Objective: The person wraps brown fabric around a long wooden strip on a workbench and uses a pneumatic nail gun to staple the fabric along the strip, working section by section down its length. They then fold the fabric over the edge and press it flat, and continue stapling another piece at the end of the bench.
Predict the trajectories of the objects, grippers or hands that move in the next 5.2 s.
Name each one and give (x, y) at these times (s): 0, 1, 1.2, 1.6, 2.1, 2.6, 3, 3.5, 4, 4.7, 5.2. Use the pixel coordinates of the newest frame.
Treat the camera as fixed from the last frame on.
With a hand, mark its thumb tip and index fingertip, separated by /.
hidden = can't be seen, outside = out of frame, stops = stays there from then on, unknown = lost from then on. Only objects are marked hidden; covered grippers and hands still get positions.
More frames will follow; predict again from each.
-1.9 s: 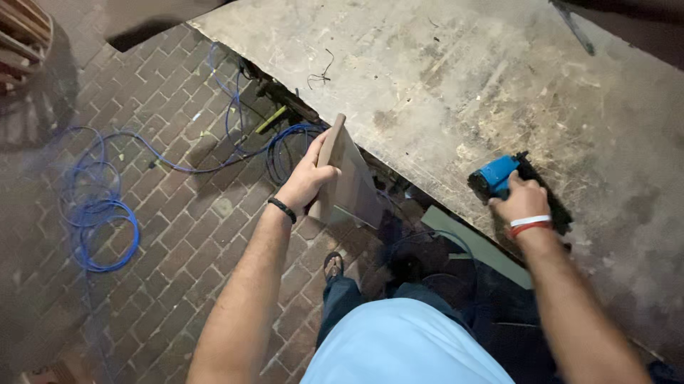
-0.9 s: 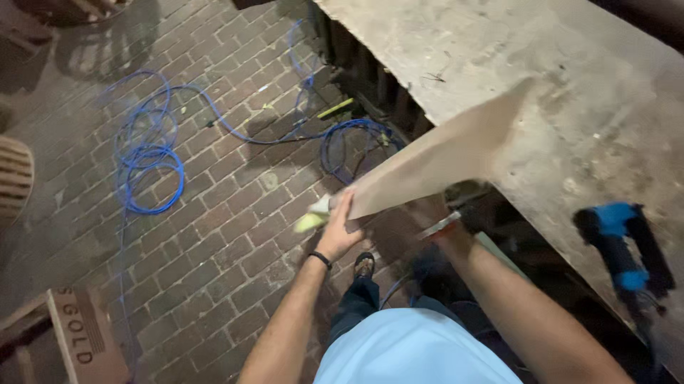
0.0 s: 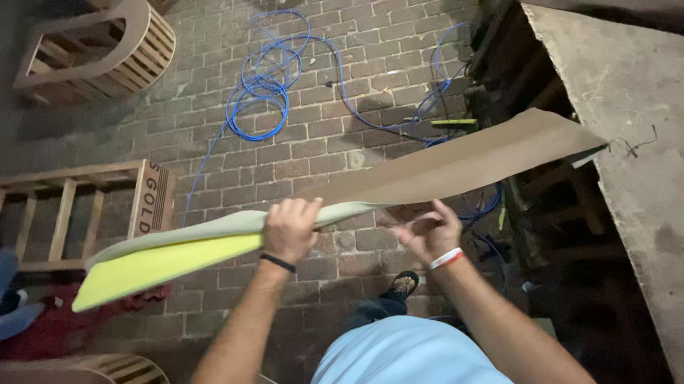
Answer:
padded wooden strip wrapped in brown fabric: (353, 197) (331, 215) (344, 225) (452, 236) (540, 260) (559, 289) (555, 282) (561, 296) (555, 282) (563, 280) (558, 298)
left hand: (312, 216)/(319, 199) (170, 351)/(164, 316) (175, 333)/(181, 300) (414, 286)/(442, 262) (539, 249)/(559, 224) (567, 284)/(558, 256) (552, 241)/(548, 231) (537, 304)/(536, 255) (548, 308)/(543, 262) (559, 288)/(553, 284) (596, 277)/(607, 261)
right hand: (438, 202)/(408, 196) (393, 172)/(385, 183) (416, 177)/(409, 186) (478, 217)/(465, 214) (555, 263)/(589, 230) (573, 303)/(580, 264) (576, 297)/(595, 264) (605, 282)/(595, 264) (581, 295)/(588, 264) (598, 288)/(614, 285) (613, 298)/(632, 302)

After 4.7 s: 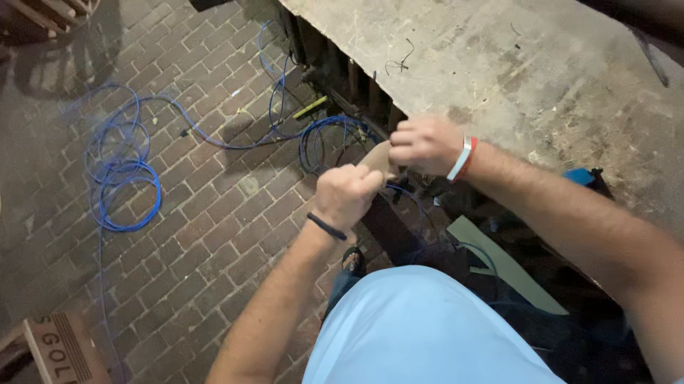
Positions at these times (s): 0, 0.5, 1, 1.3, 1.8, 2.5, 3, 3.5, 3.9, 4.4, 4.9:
padded wooden strip wrapped in brown fabric: (378, 176) (387, 191) (401, 162) (406, 148) (403, 158) (401, 170) (379, 166) (368, 162) (391, 165) (375, 164) (376, 185)
left hand: (381, 184)/(375, 184) (402, 160)/(411, 144) (410, 136)/(412, 120) (417, 112)/(418, 115) (413, 121)/(407, 119) (396, 133)/(406, 120) (373, 134)/(375, 120) (378, 146)/(362, 120) (381, 141)/(386, 125) (364, 130)/(363, 119) (374, 161)/(365, 124)
right hand: (401, 167)/(404, 158) (408, 168)/(416, 163) (409, 155)/(405, 143) (413, 143)/(406, 130) (423, 121)/(407, 134) (420, 131)/(409, 140) (396, 128)/(388, 139) (385, 120)/(377, 132) (408, 110)/(393, 117) (400, 112)/(379, 115) (390, 147)/(394, 152)

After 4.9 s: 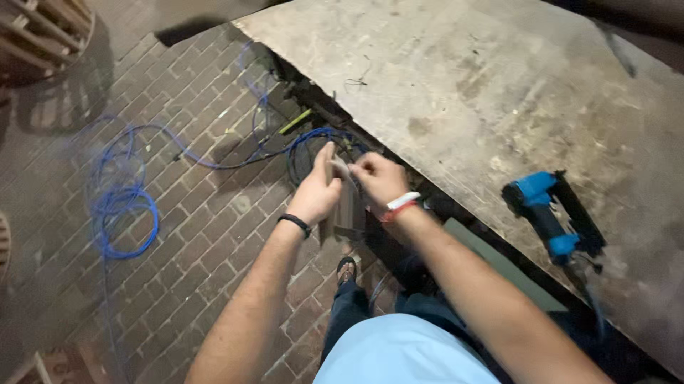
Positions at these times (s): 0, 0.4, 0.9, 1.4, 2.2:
blue and black pneumatic staple gun: (552, 217) (549, 203) (402, 197) (370, 197) (347, 214)
padded wooden strip wrapped in brown fabric: (344, 203) (337, 198) (333, 199) (324, 206) (309, 198)
left hand: (337, 180)/(326, 144) (324, 173)/(312, 139) (327, 181)/(318, 143) (323, 190)/(314, 152) (323, 176)/(315, 148)
right hand: (354, 163)/(360, 167) (515, 211)/(571, 184) (393, 206)/(398, 180) (366, 205)/(366, 189) (347, 225)/(342, 204)

